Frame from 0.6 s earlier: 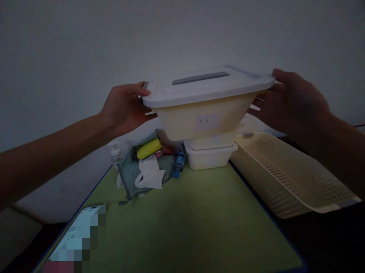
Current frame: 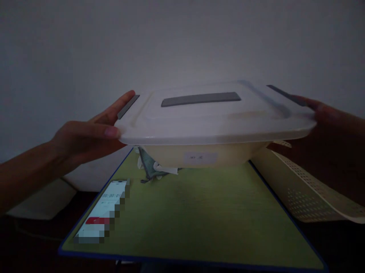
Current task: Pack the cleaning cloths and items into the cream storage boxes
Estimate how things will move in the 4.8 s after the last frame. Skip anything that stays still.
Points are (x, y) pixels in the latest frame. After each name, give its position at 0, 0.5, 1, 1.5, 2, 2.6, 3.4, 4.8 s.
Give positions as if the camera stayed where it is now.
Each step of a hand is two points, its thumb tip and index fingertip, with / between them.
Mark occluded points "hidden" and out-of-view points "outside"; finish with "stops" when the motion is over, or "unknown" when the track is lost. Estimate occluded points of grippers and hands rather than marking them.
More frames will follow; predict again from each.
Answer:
cream storage box: (208, 150) (197, 173) (204, 182) (201, 177) (219, 191) (218, 182) stops
white box lid with grey handle: (208, 108) (195, 137) (203, 151) (200, 154) (219, 172) (219, 168) (245, 112) (239, 109)
right hand: (300, 107)/(275, 98) (255, 156)/(246, 133) (250, 166)/(250, 150) (241, 166)/(237, 154) (261, 193)/(261, 174) (267, 196)/(263, 172) (312, 124)/(297, 106) (278, 110)/(269, 109)

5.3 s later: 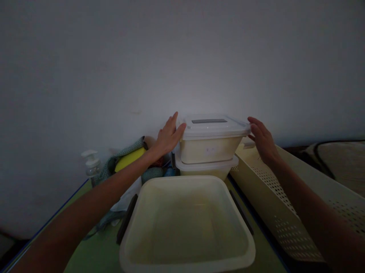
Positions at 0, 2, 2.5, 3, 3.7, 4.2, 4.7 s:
cream storage box: (187, 226) (187, 226) (190, 221) (192, 217) (186, 214) (183, 205) (181, 207)
left hand: (184, 122)/(178, 113) (124, 231)/(133, 182) outside/(155, 214) (143, 272)/(157, 225) (134, 251)/(150, 206) (127, 241)/(149, 206) (127, 240)/(150, 207)
right hand: (251, 123)/(246, 118) (251, 206)/(227, 179) unknown

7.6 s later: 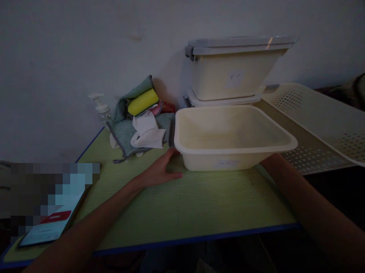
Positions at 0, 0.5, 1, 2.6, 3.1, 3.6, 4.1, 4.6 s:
cream storage box: (229, 138) (235, 136) (241, 134) stops
left hand: (183, 175)/(183, 151) (183, 174)/(182, 148) (186, 176)/(188, 148) (168, 152)/(171, 151) (137, 138)/(137, 126) (150, 145)/(152, 134) (143, 137)/(138, 128) (144, 109)/(126, 87)

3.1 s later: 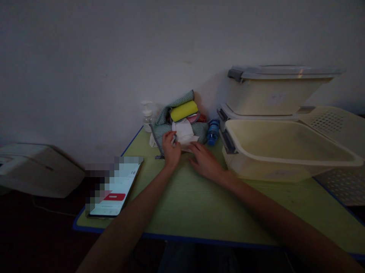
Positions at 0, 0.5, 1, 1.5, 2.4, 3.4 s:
yellow and green sponge: (184, 111) (184, 111) (184, 111) (184, 111) (184, 108) (189, 143)
grey-green cleaning cloth: (176, 103) (176, 103) (176, 103) (176, 103) (180, 97) (182, 116)
left hand: (176, 142)/(177, 131) (185, 149)/(186, 140) (180, 142)/(177, 133) (184, 118)/(173, 99) (186, 117)/(179, 103) (184, 141)/(187, 140)

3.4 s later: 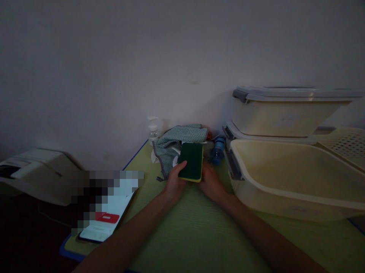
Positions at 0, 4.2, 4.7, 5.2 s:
yellow and green sponge: (191, 162) (183, 182) (180, 181) (226, 170)

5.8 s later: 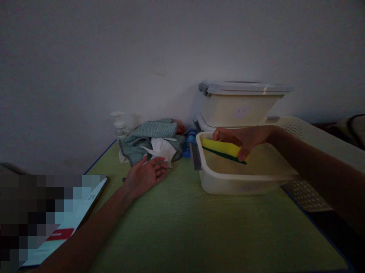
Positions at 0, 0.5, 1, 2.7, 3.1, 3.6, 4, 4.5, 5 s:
yellow and green sponge: (224, 150) (213, 166) (210, 166) (212, 161) stops
white gloves: (161, 151) (161, 151) (161, 151) (161, 151) (161, 151) (161, 151) (160, 155) (168, 163) (168, 165)
left hand: (151, 155)/(164, 158) (156, 159)/(167, 160) (156, 161)/(168, 161) (162, 163)/(164, 164) (162, 163)/(163, 164) (160, 168)/(154, 146) (160, 172)/(160, 171) (163, 185)/(164, 184) (163, 178)/(169, 171)
right hand: (233, 162)/(217, 144) (220, 183)/(209, 162) (215, 179)/(204, 166) unknown

